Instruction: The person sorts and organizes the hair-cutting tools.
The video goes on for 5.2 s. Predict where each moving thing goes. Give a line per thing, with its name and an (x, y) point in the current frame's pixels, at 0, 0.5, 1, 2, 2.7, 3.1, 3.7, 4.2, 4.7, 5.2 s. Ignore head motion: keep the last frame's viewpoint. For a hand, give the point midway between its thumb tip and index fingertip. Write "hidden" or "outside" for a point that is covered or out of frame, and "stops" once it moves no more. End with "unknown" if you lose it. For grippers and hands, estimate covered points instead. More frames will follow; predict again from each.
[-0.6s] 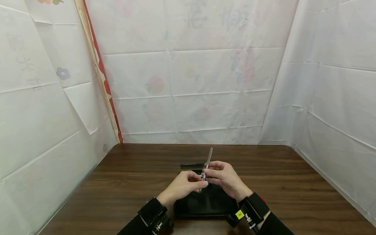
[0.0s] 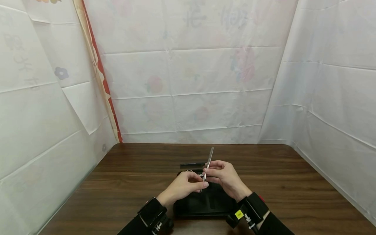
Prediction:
silver hairdressing scissors: (207, 168) (207, 168) (210, 167) (211, 166) (212, 166) (212, 164) (210, 163) (211, 166) (211, 170) (214, 173)
left hand: (200, 184) (201, 184) (193, 180) (185, 191) (184, 192) stops
right hand: (200, 169) (201, 168) (203, 166) (205, 166) (206, 166) (205, 165) (204, 164) (205, 167) (205, 172) (210, 176)

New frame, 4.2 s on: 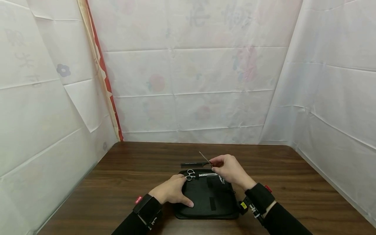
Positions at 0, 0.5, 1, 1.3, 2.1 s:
silver hairdressing scissors: (212, 166) (213, 170) (216, 173) (217, 176) (224, 177)
right hand: (207, 167) (206, 171) (211, 176) (214, 177) (220, 179)

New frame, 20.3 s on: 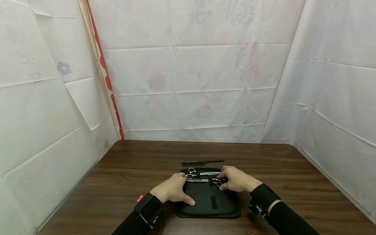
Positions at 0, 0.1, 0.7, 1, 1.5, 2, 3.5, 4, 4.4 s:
right hand: (213, 184) (213, 184) (213, 184) (213, 184) (212, 184) (210, 183) (210, 183) (209, 169) (206, 160)

